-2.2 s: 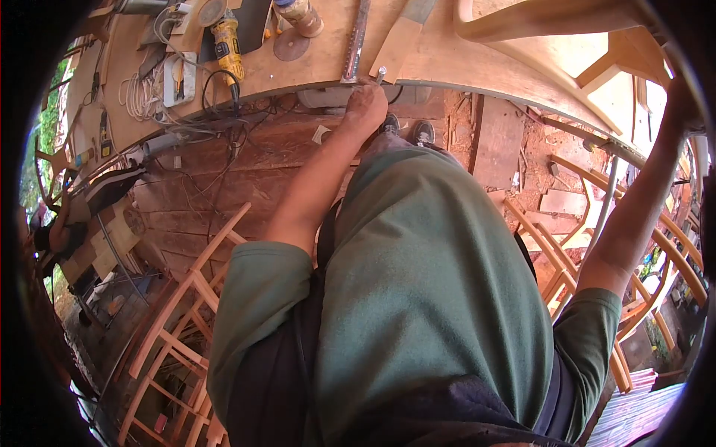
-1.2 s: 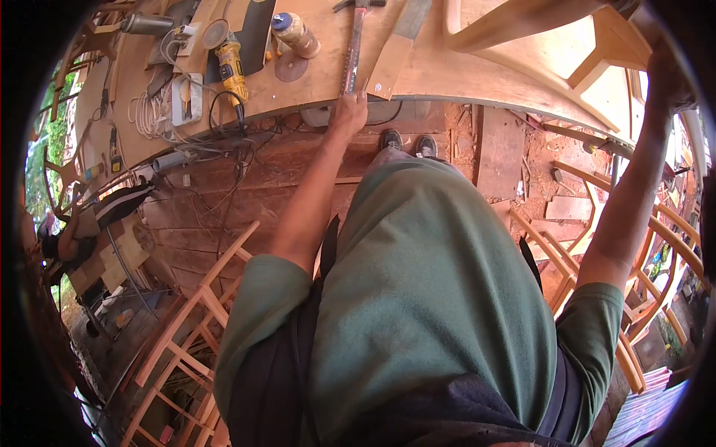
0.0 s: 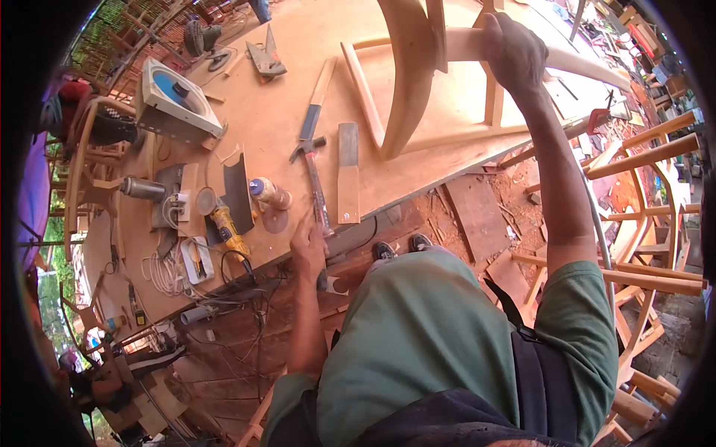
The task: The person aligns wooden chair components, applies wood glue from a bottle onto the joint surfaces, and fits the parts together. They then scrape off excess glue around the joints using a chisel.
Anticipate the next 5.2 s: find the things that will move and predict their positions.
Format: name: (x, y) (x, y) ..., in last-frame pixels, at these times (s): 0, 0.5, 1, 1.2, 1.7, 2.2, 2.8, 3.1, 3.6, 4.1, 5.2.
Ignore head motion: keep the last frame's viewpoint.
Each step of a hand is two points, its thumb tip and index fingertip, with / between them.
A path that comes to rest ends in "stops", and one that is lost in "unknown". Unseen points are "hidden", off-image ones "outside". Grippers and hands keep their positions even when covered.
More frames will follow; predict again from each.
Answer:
dark-handled metal chisel: (318, 253) (367, 70) (379, 104) (363, 130) (442, 177) (432, 155) (438, 156) (410, 137) (372, 86) hidden hidden
left hand: (320, 225)/(317, 210) (399, 42)/(407, 19) (406, 77)/(413, 52) (400, 95)/(413, 69) (451, 130)/(453, 132) (438, 99)/(443, 105) (445, 106)/(441, 106) (424, 98)/(411, 79) (400, 50)/(394, 44) (412, 57)/(408, 46) (416, 68)/(412, 50)
right hand: (484, 24)/(487, 27) (484, 19)/(490, 32) (482, 19)/(492, 33) (479, 20)/(488, 31) (488, 20)/(495, 33) (490, 22)/(499, 36) (491, 24)/(499, 35) (485, 23)/(492, 32) (481, 18)/(488, 32) stops

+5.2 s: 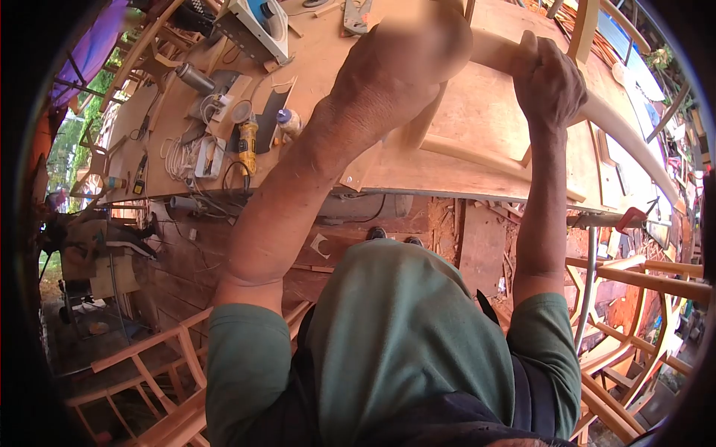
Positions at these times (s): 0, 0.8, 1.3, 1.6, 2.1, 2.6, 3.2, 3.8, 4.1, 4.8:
dark-handled metal chisel: hidden hidden hidden (347, 133) (332, 213) (336, 210) (336, 207) (506, 155) (550, 95) (536, 82)
left hand: (427, 50)/(435, 36) (423, 34)/(423, 37) (423, 59)/(430, 49) (382, 115)/(395, 96) (340, 201)/(341, 188) (341, 202)/(345, 191) (349, 192)/(350, 185) (465, 117)/(459, 97) (454, 100)/(421, 42) (442, 99)/(428, 49)
right hand: (522, 34)/(533, 52) (525, 35)/(535, 56) (525, 35)/(535, 55) (528, 38)/(539, 51) (538, 35)/(555, 37) (540, 33)/(547, 51) (533, 52)/(543, 39) (502, 159)/(508, 137) (549, 99)/(539, 65) (545, 88)/(514, 43)

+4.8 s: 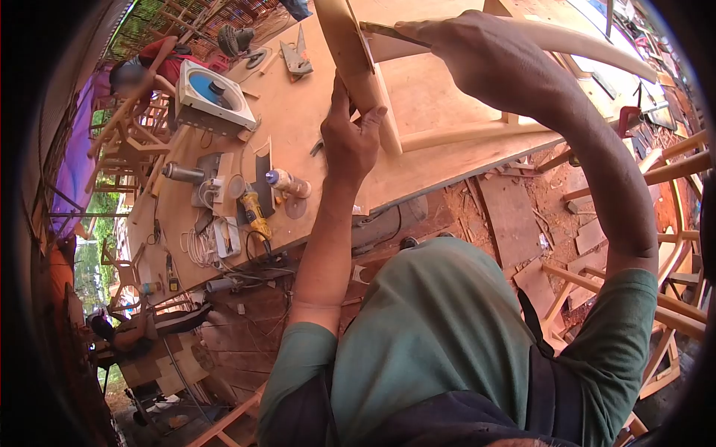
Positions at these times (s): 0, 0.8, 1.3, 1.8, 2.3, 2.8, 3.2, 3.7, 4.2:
dark-handled metal chisel: (445, 47) (446, 75) (459, 103) (394, 197) (330, 240) (351, 236) (347, 251) (382, 179) (449, 115)
left hand: (383, 107)/(347, 70) (385, 106)/(349, 70) (386, 105)/(349, 73) (394, 196)/(405, 184) (326, 226)/(329, 222) (353, 232)/(347, 220) (348, 247)/(343, 236) (380, 178)/(388, 175) (423, 144)/(433, 137)
right hand: (457, 47)/(405, 23) (451, 83)/(415, 51) (461, 109)/(426, 80) (399, 201)/(402, 194) (466, 50)/(471, 42) outside/(462, 8) outside/(467, 19) (436, 140)/(444, 118) (454, 95)/(438, 93)

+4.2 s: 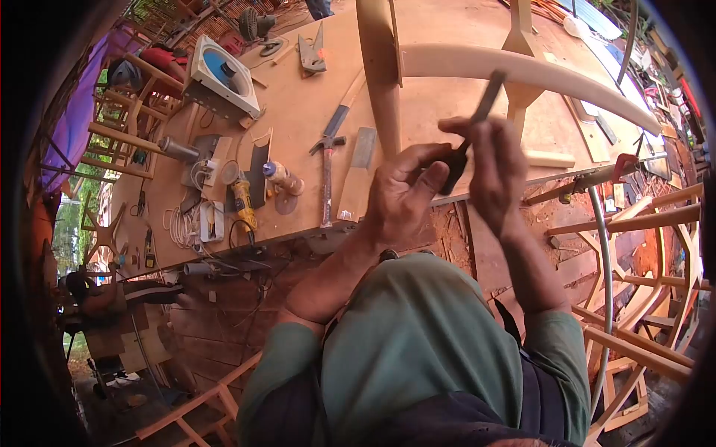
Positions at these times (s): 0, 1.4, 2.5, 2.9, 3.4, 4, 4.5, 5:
dark-handled metal chisel: (467, 141) (439, 13) (478, 78) (488, 100) (490, 152) (455, 126) (443, 128) (447, 148)
left hand: (437, 164)/(446, 158) (409, 119)/(383, 97) (408, 122)/(380, 98) (408, 123)/(382, 98) (409, 138)/(383, 116) (449, 100)/(462, 115) (425, 78)/(440, 90) (426, 102)/(443, 113)
right hand: (477, 124)/(461, 119) (438, 13)/(442, 13) (462, 59)/(478, 61) (460, 94)/(468, 86) (469, 149)/(472, 141) (448, 168)/(469, 129) (448, 155)/(446, 116) (454, 179)/(451, 145)

